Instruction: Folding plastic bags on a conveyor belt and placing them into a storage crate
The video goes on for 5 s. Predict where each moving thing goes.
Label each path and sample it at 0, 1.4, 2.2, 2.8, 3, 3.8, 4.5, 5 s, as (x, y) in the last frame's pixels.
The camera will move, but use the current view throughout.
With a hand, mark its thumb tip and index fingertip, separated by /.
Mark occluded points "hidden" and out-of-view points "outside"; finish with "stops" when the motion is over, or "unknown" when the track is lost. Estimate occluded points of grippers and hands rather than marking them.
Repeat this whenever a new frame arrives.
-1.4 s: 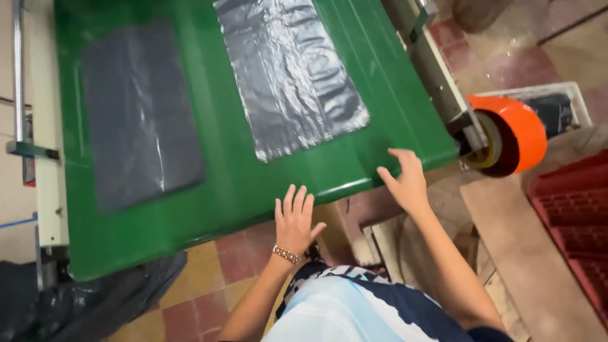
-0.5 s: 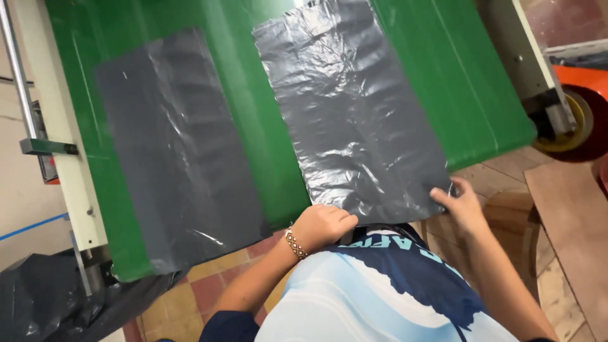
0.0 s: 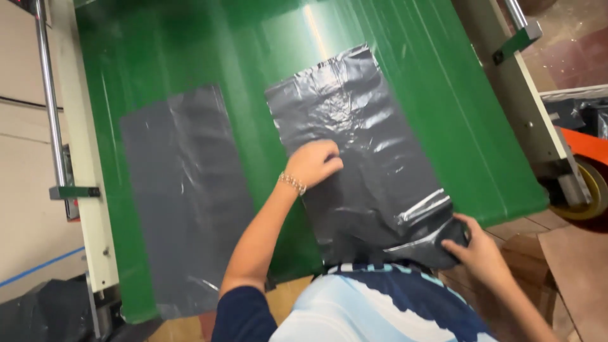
dark gray plastic bag: (359, 160) (363, 159) (334, 115) (337, 98) (338, 98) (338, 107) (336, 105) (334, 109)
left hand: (339, 162)/(333, 162) (382, 151)/(374, 119) (273, 107)/(279, 106) (295, 155)/(290, 164) (308, 166)/(300, 173) (304, 169)/(297, 172) (304, 182)/(297, 181) (298, 189)/(292, 192)
right hand: (443, 244)/(453, 216) (427, 241)/(426, 231) (362, 69)/(355, 70) (405, 99)/(416, 97) (410, 118)/(412, 114) (408, 128)/(408, 113) (407, 137)/(408, 112) (408, 131)/(405, 115)

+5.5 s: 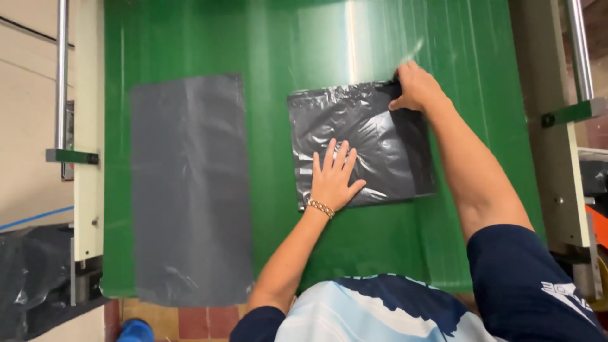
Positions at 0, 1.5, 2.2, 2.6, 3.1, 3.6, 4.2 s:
dark gray plastic bag: (361, 144) (365, 180) (391, 180) stops
dark gray plastic bag: (192, 190) (192, 190) (192, 190) (192, 190) (196, 196) (197, 198) (188, 162)
left hand: (365, 182)/(354, 150) (329, 217)/(326, 200) (361, 173)/(355, 173) (354, 193)/(340, 177) (234, 223)/(217, 197) (238, 224)/(221, 197) (111, 173)/(159, 190)
right hand: (390, 110)/(398, 78) (376, 170)/(382, 145) (403, 198)/(398, 192) (402, 227)/(416, 215) (249, 303)/(214, 295) (217, 307)/(219, 283) (199, 224)/(201, 213)

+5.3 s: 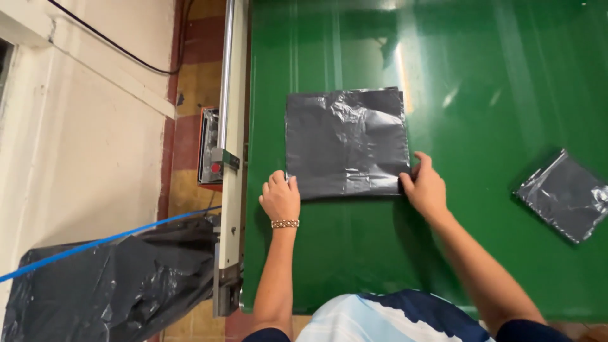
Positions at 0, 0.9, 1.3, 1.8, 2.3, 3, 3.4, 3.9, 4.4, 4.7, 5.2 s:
dark gray plastic bag: (564, 195) (564, 195) (564, 195) (564, 195) (564, 195) (564, 195) (564, 195) (564, 195) outside outside outside
dark gray plastic bag: (347, 143) (341, 167) (342, 171) (344, 172) (349, 187) (368, 188) (394, 199) (560, 212) (598, 340) outside outside
left hand: (294, 180)/(284, 178) (269, 130)/(308, 141) (296, 159)/(284, 144) (316, 200)/(301, 166) (330, 237)/(329, 232) (345, 174)/(334, 180) (382, 191)/(374, 183) (553, 188)/(541, 184) (605, 328)/(572, 308) outside outside
right hand: (402, 176)/(417, 156) (386, 154)/(382, 140) (377, 192)/(375, 172) (376, 177)/(389, 144) (330, 233)/(328, 220) (380, 205)/(377, 205) (414, 214)/(430, 202) outside/(606, 258) outside outside outside

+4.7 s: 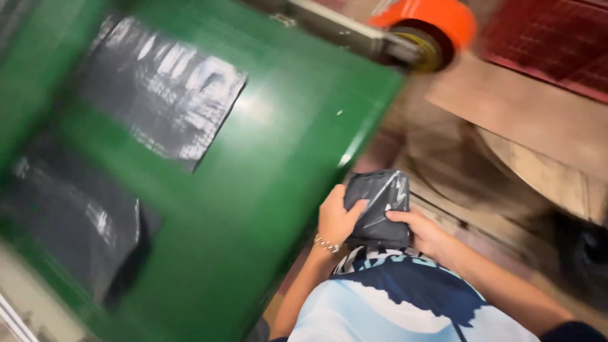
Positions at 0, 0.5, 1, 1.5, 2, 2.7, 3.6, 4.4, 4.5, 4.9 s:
dark gray plastic bag: (378, 211) (478, 203) (568, 129) (540, 133) (537, 132) (537, 132) hidden hidden hidden hidden
dark gray plastic bag: (378, 207) (478, 200) (567, 126) (541, 131) (536, 129) (536, 129) hidden hidden hidden hidden
dark gray plastic bag: (161, 92) (161, 92) (161, 92) (161, 92) (161, 92) (243, 164) (224, 165) (232, 143) (231, 142) (231, 157)
left hand: (366, 201)/(349, 196) (490, 189)/(474, 163) (580, 110)/(569, 100) (533, 139)/(514, 143) (491, 156)/(477, 159) (299, 233)/(299, 227) (224, 206)/(217, 200) (191, 160)/(165, 156) (208, 147)/(194, 146) (177, 187)/(209, 166)
right hand: (381, 215)/(383, 210) (507, 201)/(516, 193) (574, 135)/(582, 137) (582, 143)/(588, 143) (555, 130)/(565, 120) (343, 148)/(363, 121) (297, 72)/(281, 96) (228, 97)/(218, 77) (229, 98)/(225, 85) (256, 116)/(247, 118)

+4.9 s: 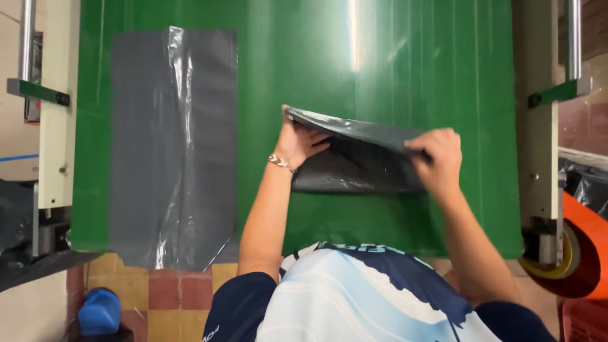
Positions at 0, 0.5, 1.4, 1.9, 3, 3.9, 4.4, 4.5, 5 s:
dark gray plastic bag: (356, 154) (359, 166) (372, 192) (391, 178) (380, 181) stops
dark gray plastic bag: (174, 147) (174, 147) (174, 147) (174, 147) (184, 152) (203, 98) (200, 99) (195, 98) (193, 95)
left hand: (282, 105)/(318, 115) (297, 150)/(286, 134) (370, 176)/(360, 192) (369, 163)/(358, 163) (201, 213)/(190, 191) (106, 83)/(119, 95) (139, 91)/(113, 74) (161, 115)/(148, 86) (170, 111)/(170, 89)
right hand: (412, 152)/(408, 148) (405, 192)/(399, 193) (363, 235)/(341, 218) (413, 199)/(413, 195) (230, 263)/(194, 250) (200, 48)/(208, 49) (208, 51)/(223, 29) (208, 49)/(226, 33) (193, 44)/(203, 36)

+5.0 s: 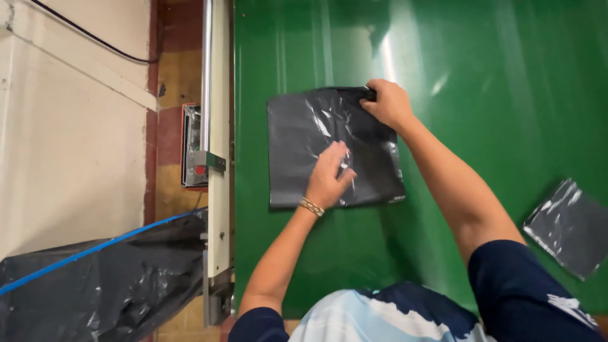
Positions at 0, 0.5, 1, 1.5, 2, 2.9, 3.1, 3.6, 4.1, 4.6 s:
dark gray plastic bag: (570, 228) (570, 228) (570, 228) (570, 228) (570, 228) (570, 228) (570, 228) (578, 231) outside outside
dark gray plastic bag: (334, 148) (335, 177) (338, 177) (336, 179) (365, 230) (474, 250) (576, 260) outside outside outside
left hand: (355, 170)/(347, 147) (264, 169)/(267, 165) (328, 169)/(320, 145) (304, 217)/(301, 193) (350, 230)/(351, 236) (455, 254)/(444, 249) (534, 233)/(536, 213) (573, 216)/(573, 197) outside outside
right hand: (361, 102)/(367, 94) (386, 197)/(384, 192) (331, 179)/(330, 151) (360, 183)/(368, 151) (356, 265)/(340, 256) (460, 240)/(465, 230) (569, 259)/(598, 246) (607, 244)/outside outside outside

